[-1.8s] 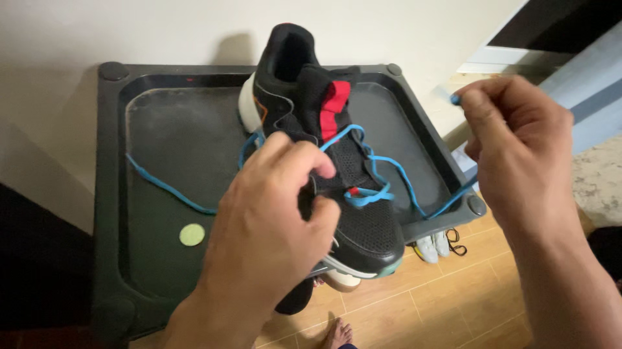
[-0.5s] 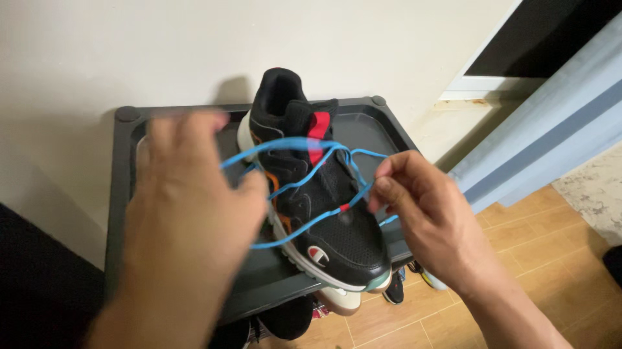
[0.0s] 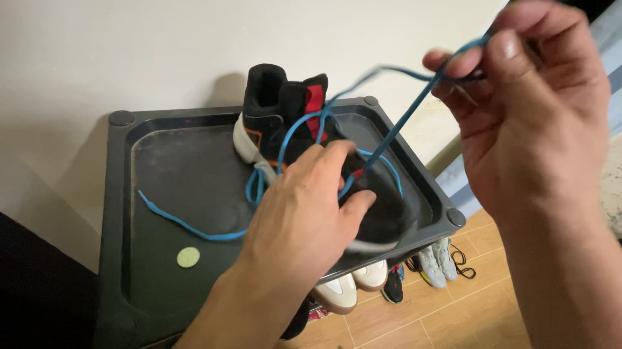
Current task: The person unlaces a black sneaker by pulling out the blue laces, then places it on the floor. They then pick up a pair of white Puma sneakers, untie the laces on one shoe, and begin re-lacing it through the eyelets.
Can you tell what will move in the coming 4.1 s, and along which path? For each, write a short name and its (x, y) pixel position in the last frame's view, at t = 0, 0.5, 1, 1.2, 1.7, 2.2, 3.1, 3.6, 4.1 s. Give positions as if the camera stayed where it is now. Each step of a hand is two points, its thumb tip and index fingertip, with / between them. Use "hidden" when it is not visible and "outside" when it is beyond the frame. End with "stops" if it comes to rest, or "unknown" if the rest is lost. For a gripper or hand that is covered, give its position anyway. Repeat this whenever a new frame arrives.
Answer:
black sneaker with red tongue strap: (316, 155) (315, 161) (314, 171) (305, 175) (308, 176) (316, 189) (317, 185) (310, 178) (308, 178)
blue shoelace: (364, 160) (340, 166) (373, 186) (379, 175) (367, 184) (321, 184) (314, 209) (353, 191) (370, 178)
left hand: (369, 197)/(349, 157) (375, 212)/(356, 186) (361, 219)/(352, 201) (350, 222)/(340, 214) (351, 192)/(342, 191) (278, 148)/(280, 128) (315, 207)/(307, 205) (343, 213)/(336, 204) (355, 200)/(350, 193)
right hand: (499, 36)/(498, 37) (378, 172)/(377, 162) (404, 161)/(395, 176) (476, 103)/(459, 119) (368, 208)/(348, 162) (365, 192)/(354, 182) (388, 152)/(383, 138) (384, 148)/(375, 165) (376, 202)/(354, 166)

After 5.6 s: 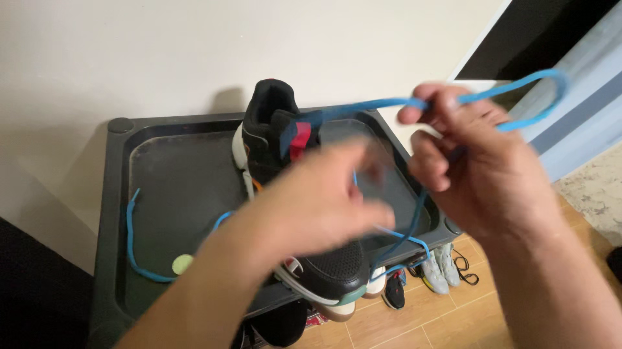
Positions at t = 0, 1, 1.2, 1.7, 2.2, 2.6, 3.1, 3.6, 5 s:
blue shoelace: (428, 107) (413, 107) (485, 136) (425, 207) outside (469, 293) (501, 287) (470, 292) (495, 300)
left hand: (372, 227)/(365, 192) (394, 61)/(400, 57) (381, 11)/(408, 22) (240, 48)/(267, 76) (442, 342)/(431, 313) (404, 304)/(384, 299) (515, 340)/(481, 266) (393, 326)/(370, 331) (512, 330)/(495, 281)
right hand: (451, 95)/(422, 101) (398, 142)/(389, 138) (486, 55)/(456, 81) (517, 213)/(509, 236) outside (554, 289)/(513, 304) (533, 294)/(492, 300) (552, 264)/(522, 269) (535, 283)/(512, 279)

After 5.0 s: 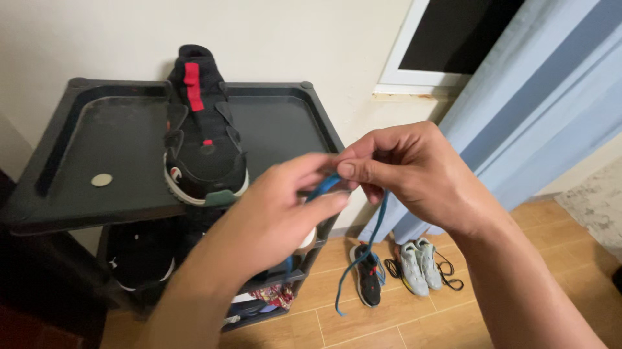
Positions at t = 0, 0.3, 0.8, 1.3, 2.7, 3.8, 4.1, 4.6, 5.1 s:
blue shoelace: (328, 184) (330, 180) (308, 183) (307, 179) (321, 167) (299, 198) (304, 158) (294, 152) (234, 163)
left hand: (334, 200)/(339, 178) (296, 199)/(311, 204) (313, 186)/(318, 196) (299, 202)/(298, 206) (301, 187)/(314, 192) (294, 178)/(275, 202) (294, 142)/(273, 176) (293, 19)/(283, 80) (34, 77)/(36, 131)
right hand: (349, 165)/(342, 169) (370, 146)/(362, 151) (333, 160)/(329, 162) (342, 135)/(337, 140) (344, 143)/(340, 138) (334, 197)/(314, 161) (322, 169)/(294, 160) (262, 165)/(250, 189) (292, 161)/(310, 205)

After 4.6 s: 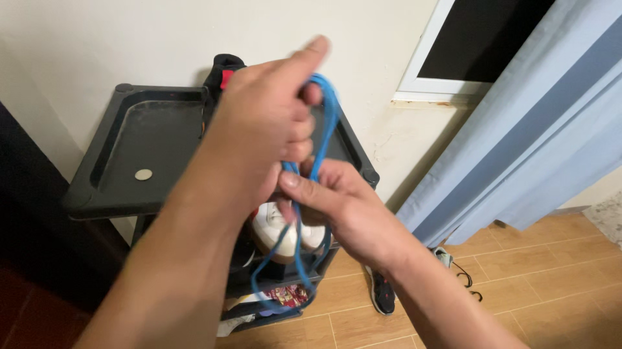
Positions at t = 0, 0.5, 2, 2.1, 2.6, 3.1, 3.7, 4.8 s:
black sneaker with red tongue strap: (219, 92) (219, 92) (219, 92) (219, 92) (226, 90) (354, 116) (455, 223) (409, 270)
blue shoelace: (313, 165) (256, 172) (286, 104) (287, 109) (293, 99) (409, 107) (468, 214) (423, 264)
left hand: (318, 43)/(306, 98) (84, 91)/(83, 139) (240, 66)/(250, 90) (205, 76)/(206, 92) (235, 110)/(230, 118) (352, 112)/(332, 115) (463, 241)/(426, 211) (414, 290)/(379, 275)
right hand: (282, 176)/(269, 198) (310, 173)/(325, 216) (292, 93)/(277, 127) (294, 94)/(276, 128) (281, 103)/(274, 140) (398, 113)/(379, 137) (460, 220)/(458, 247) (417, 279)/(414, 281)

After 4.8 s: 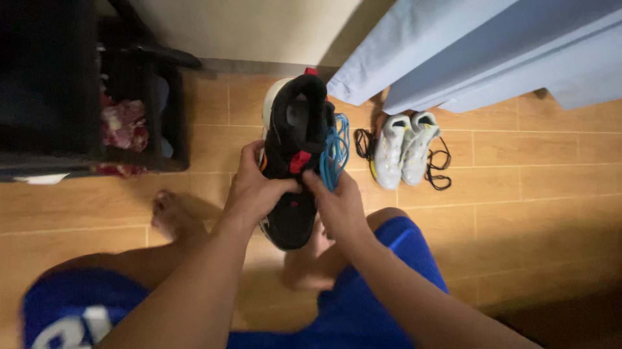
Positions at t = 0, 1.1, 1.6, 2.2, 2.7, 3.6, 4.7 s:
black sneaker with red tongue strap: (294, 160) (285, 150) (292, 142) (292, 142) (284, 145) (193, 165) (193, 165)
blue shoelace: (335, 153) (318, 157) (305, 154) (264, 134) (268, 154) (265, 150) (265, 150)
left hand: (295, 189)/(260, 144) (282, 166)/(265, 142) (297, 160)/(293, 163) (261, 135)/(259, 131) (267, 157)/(248, 148) (281, 154)/(276, 151) outside/(9, 273)
right hand: (308, 175)/(309, 174) (294, 166)/(300, 162) (286, 165)/(286, 164) (265, 159)/(266, 152) (294, 171)/(301, 157) (285, 174)/(285, 165) outside

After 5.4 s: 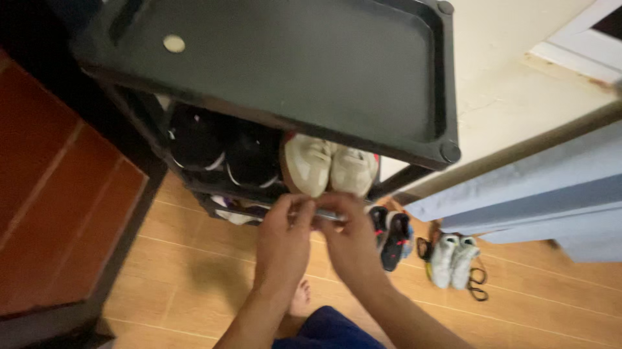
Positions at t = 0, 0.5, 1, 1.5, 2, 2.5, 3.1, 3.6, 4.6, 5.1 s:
white Puma sneaker with red stripe: (307, 165) (296, 172) (290, 199) (279, 191) (297, 246) (383, 325) (450, 154) (309, 32) outside outside
white Puma sneaker with red stripe: (354, 171) (330, 177) (320, 208) (327, 197) (358, 247) (454, 338) (570, 196) (403, 55) (372, 46) (372, 46)
left hand: (310, 203)/(309, 199) (305, 178)/(306, 157) (293, 184)/(289, 163) (284, 177)/(271, 152) (286, 314)/(299, 255) outside/(359, 330) (414, 260)/(409, 180) (280, 80)/(272, 35) outside outside
right hand: (313, 216)/(314, 200) (318, 180)/(337, 157) (335, 202)/(340, 193) (329, 184)/(338, 178) (350, 299)/(368, 280) outside (520, 283)/(555, 255) (398, 107)/(410, 115) outside outside

